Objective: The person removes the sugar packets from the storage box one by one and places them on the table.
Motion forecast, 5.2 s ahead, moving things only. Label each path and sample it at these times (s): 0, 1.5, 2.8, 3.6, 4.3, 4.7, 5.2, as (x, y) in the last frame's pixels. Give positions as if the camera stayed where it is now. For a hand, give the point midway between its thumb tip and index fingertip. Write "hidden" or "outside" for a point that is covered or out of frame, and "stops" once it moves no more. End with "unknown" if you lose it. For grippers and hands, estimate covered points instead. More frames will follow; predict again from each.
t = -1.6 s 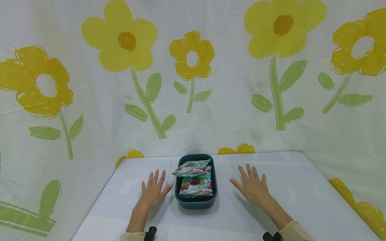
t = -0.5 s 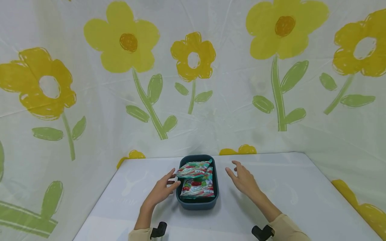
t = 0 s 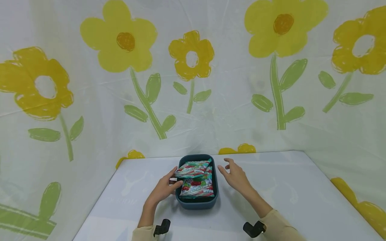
right hand: (221, 163) (201, 162) (201, 159) (202, 158) (203, 159) stops

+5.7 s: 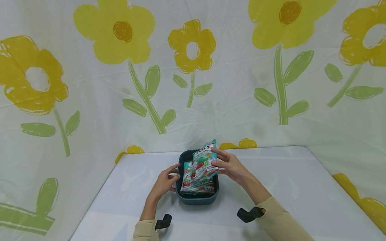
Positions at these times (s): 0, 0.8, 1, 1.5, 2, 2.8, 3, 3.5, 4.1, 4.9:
teal Fox's mint candy packet: (204, 164) (217, 158) (220, 157) (227, 157) (232, 157) (230, 162) (229, 163) (228, 164) (230, 165) (232, 168)
right hand: (211, 155) (224, 152) (228, 152) (236, 151) (240, 151) (236, 155) (235, 157) (234, 157) (235, 157) (235, 162)

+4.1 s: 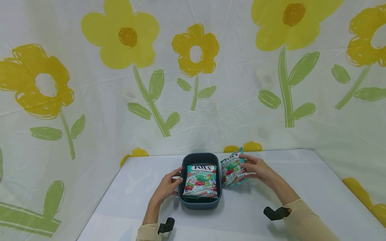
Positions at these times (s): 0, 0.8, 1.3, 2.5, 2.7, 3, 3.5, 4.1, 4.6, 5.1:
right hand: (240, 160) (240, 166) (240, 170) (243, 175) (243, 175) (242, 178) (241, 180) (240, 179) (233, 177) (222, 175)

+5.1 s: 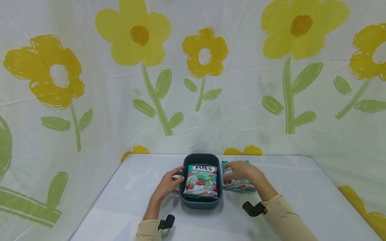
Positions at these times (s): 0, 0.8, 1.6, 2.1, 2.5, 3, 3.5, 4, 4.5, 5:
teal Fox's mint candy packet: (201, 181) (201, 181) (201, 181) (201, 181) (201, 181) (201, 181) (200, 180) (200, 180) (198, 178) (194, 176)
right hand: (223, 175) (210, 173) (200, 178) (197, 178) (197, 176) (200, 177) (199, 177) (201, 174) (197, 169) (192, 165)

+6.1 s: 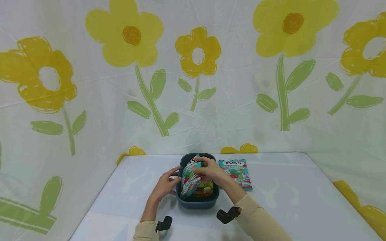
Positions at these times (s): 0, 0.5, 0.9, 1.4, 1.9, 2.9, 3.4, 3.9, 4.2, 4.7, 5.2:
teal Fox's mint candy packet: (191, 176) (192, 176) (194, 176) (196, 173) (201, 172) (209, 170) (217, 169) (225, 167) (229, 167) (236, 166) (245, 167)
right hand: (192, 165) (194, 164) (195, 165) (197, 162) (202, 161) (213, 159) (221, 159) (230, 157) (235, 157) (243, 155) (252, 157)

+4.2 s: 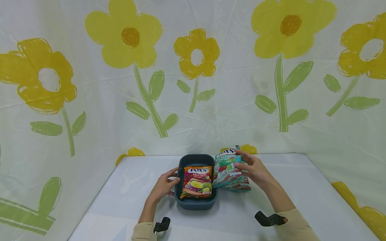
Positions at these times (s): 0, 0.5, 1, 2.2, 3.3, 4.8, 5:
teal Fox's mint candy packet: (227, 167) (235, 166) (243, 168) (258, 171) (259, 172) (262, 178) (262, 178)
right hand: (234, 157) (242, 156) (250, 158) (267, 162) (263, 159) (263, 172) (263, 173)

